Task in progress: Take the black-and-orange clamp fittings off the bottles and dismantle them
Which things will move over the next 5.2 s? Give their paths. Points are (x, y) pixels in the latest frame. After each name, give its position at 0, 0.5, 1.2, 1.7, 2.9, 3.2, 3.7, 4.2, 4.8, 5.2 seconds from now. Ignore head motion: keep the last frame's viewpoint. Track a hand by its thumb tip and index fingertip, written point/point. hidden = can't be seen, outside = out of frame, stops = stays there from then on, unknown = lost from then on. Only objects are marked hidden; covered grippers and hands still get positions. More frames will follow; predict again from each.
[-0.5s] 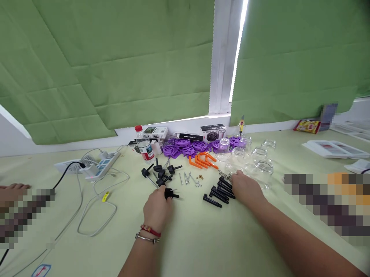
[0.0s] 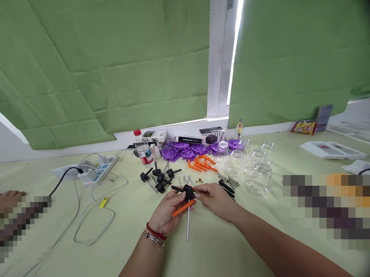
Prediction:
black knob with metal rod: (188, 193) (165, 186) (170, 188) (143, 182) (142, 186) (140, 190) stops
orange L-shaped lever: (184, 208) (161, 198) (170, 200) (181, 195) (194, 167) stops
left hand: (188, 194)/(187, 190) (164, 187)/(168, 183) (169, 186)/(170, 183) (141, 181)/(143, 179) (156, 194)/(147, 183) (163, 226)/(148, 208) (164, 228)/(151, 211) (165, 231)/(154, 211) (179, 249)/(173, 216) (147, 187)/(139, 185)
right hand: (196, 195)/(188, 194) (198, 187)/(198, 189) (173, 187)/(173, 188) (179, 189)/(184, 189) (230, 206)/(227, 193) (247, 216)/(248, 203) (246, 216)/(250, 209) (246, 216)/(251, 210) (248, 216)/(249, 208) (249, 216)/(249, 207)

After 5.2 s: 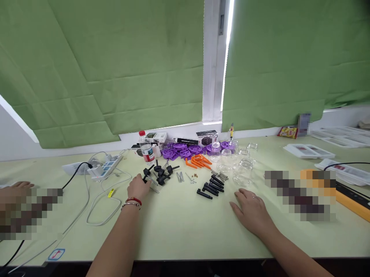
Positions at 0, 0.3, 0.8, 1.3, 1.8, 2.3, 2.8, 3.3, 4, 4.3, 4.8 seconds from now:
black knob with metal rod: (145, 181) (143, 181) (158, 173) (176, 171) (184, 177) stops
left hand: (149, 179)/(143, 178) (147, 178)/(140, 176) (167, 171)/(157, 166) (187, 169)/(180, 170) (193, 176)/(190, 176) stops
right hand: (234, 201)/(235, 195) (210, 181)/(208, 180) (198, 176)/(197, 177) (207, 175)/(208, 174) (210, 177)/(211, 178) (211, 178)/(211, 178) (211, 177)/(211, 179) (210, 177)/(211, 180) (210, 174)/(214, 185) (210, 174)/(211, 179) (210, 174)/(212, 184)

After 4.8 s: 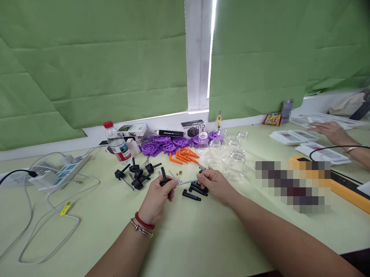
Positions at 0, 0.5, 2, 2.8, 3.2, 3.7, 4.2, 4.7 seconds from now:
black knob with metal rod: (165, 182) (164, 182) (164, 181) (166, 183) (165, 182) (166, 182) (166, 183) (90, 229)
left hand: (178, 178)/(174, 180) (176, 177)/(173, 179) (177, 178)/(173, 179) (178, 179)/(175, 181) (177, 178)/(174, 180) (179, 179)/(174, 180) (169, 184)/(165, 172) (102, 206)/(96, 221)
right hand: (197, 174)/(199, 185) (197, 177)/(198, 179) (197, 179)/(196, 176) (197, 174)/(203, 189) (196, 180)/(197, 182) (198, 181)/(199, 184) (199, 177)/(198, 180) (198, 180)/(195, 183)

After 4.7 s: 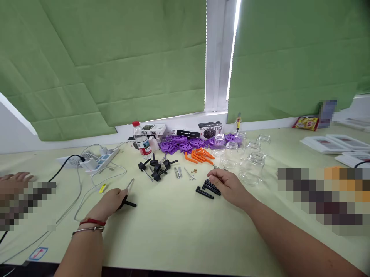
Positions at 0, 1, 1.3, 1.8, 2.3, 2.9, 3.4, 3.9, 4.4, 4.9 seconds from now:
black knob with metal rod: (142, 166) (138, 164) (135, 151) (169, 168) (170, 172) (170, 166) (172, 168) (178, 172) (178, 176) (179, 177)
left hand: (129, 188)/(124, 200) (142, 167)/(140, 167) (143, 153)/(141, 152) (171, 160)/(171, 165) (172, 164)/(176, 161) (176, 164)/(170, 156) (183, 171)/(177, 161) (184, 169)/(186, 168) (186, 171)/(186, 169) (187, 171)/(187, 171)
right hand: (211, 177)/(208, 180) (211, 176)/(211, 182) (211, 174)/(211, 179) (204, 174)/(199, 173) (196, 172)/(195, 172) (201, 171)/(198, 171) (209, 168)/(209, 171) (212, 168)/(212, 170) (211, 172)/(213, 172) (210, 174)/(211, 173)

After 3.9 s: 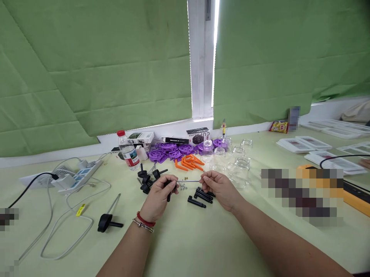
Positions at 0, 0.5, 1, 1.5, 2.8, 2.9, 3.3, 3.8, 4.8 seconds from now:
black knob with metal rod: (168, 185) (169, 190) (170, 191) (172, 191) stops
right hand: (203, 177)/(203, 178) (202, 182)/(204, 181) (201, 184)/(202, 182) (201, 182)/(202, 183) (200, 181)/(202, 187) (200, 182)/(201, 186) (201, 184)/(202, 185) (204, 183)/(203, 186) (201, 183)/(200, 182)

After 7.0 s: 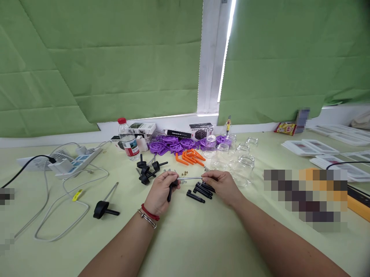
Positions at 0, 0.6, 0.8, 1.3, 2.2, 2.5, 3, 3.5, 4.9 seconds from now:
right hand: (202, 178)/(201, 177) (202, 177)/(203, 183) (202, 176)/(205, 185) (202, 176)/(204, 184) stops

